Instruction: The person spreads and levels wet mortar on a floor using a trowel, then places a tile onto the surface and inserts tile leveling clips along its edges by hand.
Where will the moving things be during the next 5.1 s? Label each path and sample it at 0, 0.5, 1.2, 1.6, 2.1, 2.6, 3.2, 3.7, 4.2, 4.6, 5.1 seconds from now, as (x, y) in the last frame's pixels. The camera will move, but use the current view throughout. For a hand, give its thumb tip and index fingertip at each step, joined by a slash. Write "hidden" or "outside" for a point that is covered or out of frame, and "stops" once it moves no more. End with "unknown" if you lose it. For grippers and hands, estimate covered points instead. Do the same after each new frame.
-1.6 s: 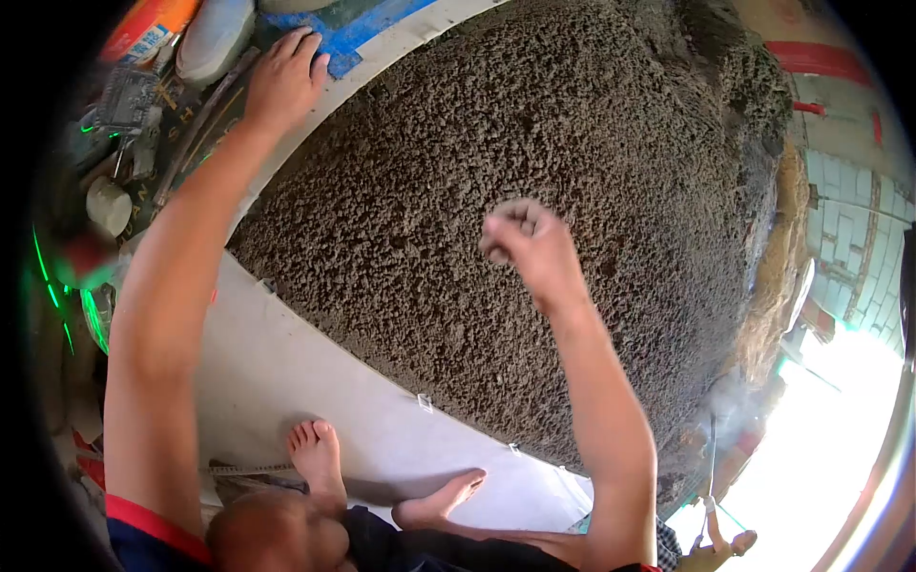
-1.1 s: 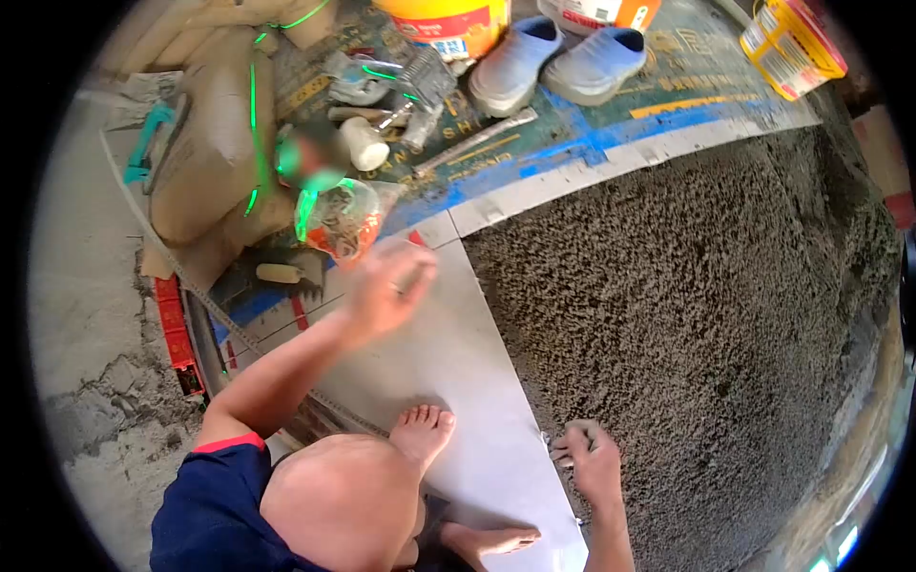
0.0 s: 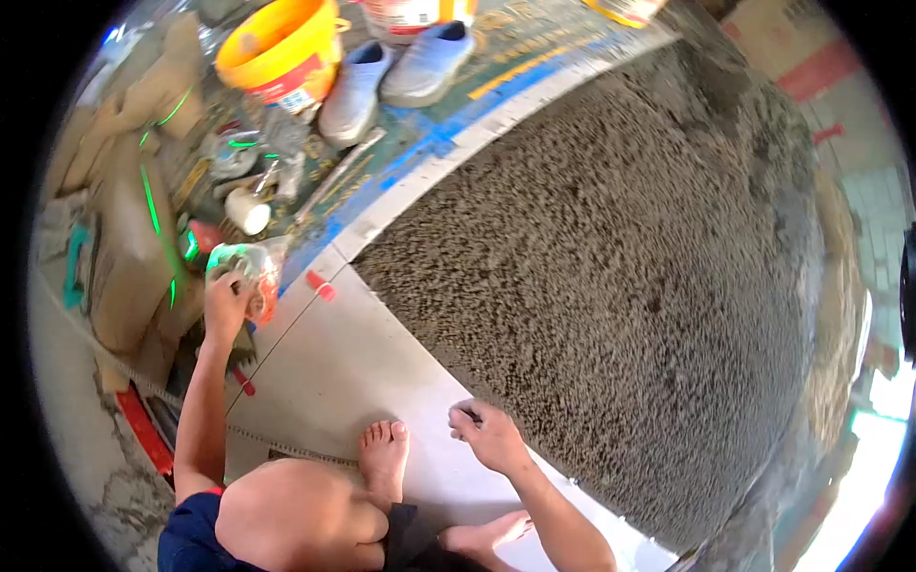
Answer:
white tile leveling clip: (469, 416) (431, 375) (577, 285) (628, 141) (597, 83) (592, 82) (592, 84) (588, 88) (591, 84) (594, 86) (606, 73)
white tile leveling clip: hidden (307, 280) (464, 147) (482, 138) (502, 129) stops
left hand: (248, 293)/(243, 281) (297, 297)/(301, 269) (468, 160)/(469, 139) (475, 129)/(467, 109) (486, 136)/(467, 105) stops
right hand: (456, 413)/(457, 415) (411, 371)/(414, 369) (573, 284)/(571, 290) (632, 140)/(629, 143) (606, 79)/(610, 86) (595, 80)/(600, 85) (598, 78)/(604, 85) (593, 80)/(599, 87) (589, 78)/(588, 82) (590, 75)/(586, 77) (594, 78)/(599, 82)

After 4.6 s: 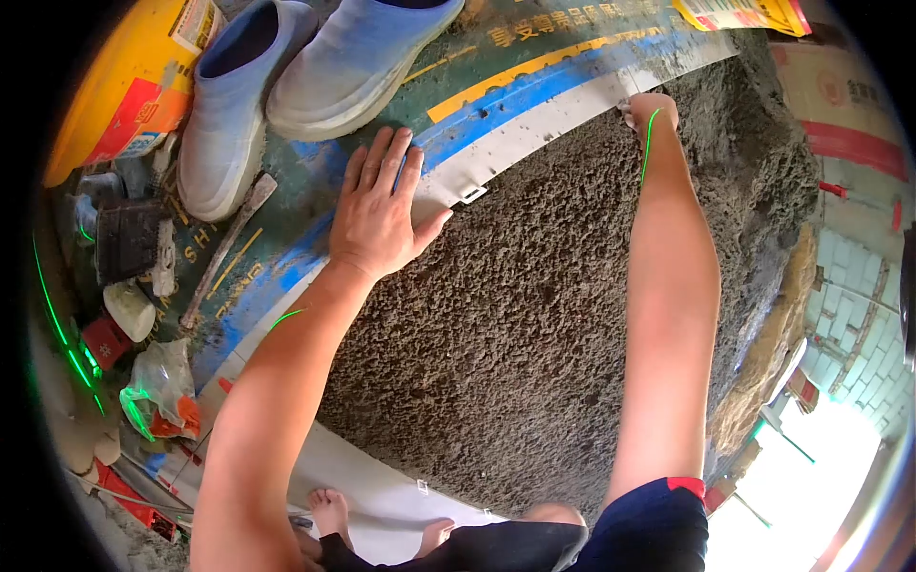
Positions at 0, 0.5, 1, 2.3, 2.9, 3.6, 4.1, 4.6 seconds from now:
white tile leveling clip: (625, 109) (650, 98) (623, 108) hidden hidden hidden hidden hidden
right hand: (626, 92)/(619, 91) (631, 100)/(634, 102) (630, 99)/(633, 110) outside/(538, 558) (437, 516)/(438, 517) (448, 517)/(441, 517) stops

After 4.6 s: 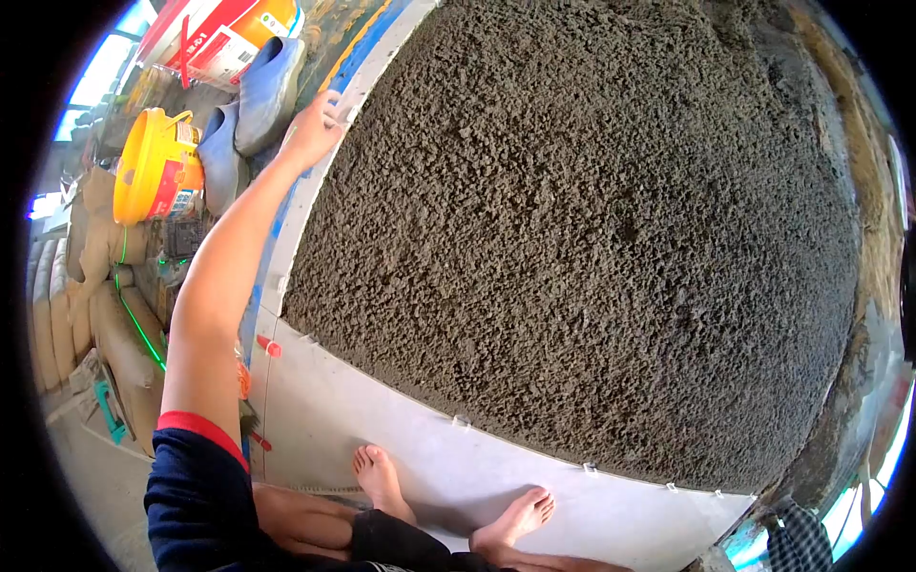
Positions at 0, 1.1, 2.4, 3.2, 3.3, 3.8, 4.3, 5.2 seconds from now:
left hand: (340, 128)/(340, 98) (348, 106)/(350, 109) (354, 104)/(348, 106) (355, 105)/(348, 105) (355, 105)/(347, 105) (348, 98)/(333, 96) (350, 439)/(329, 415) unknown

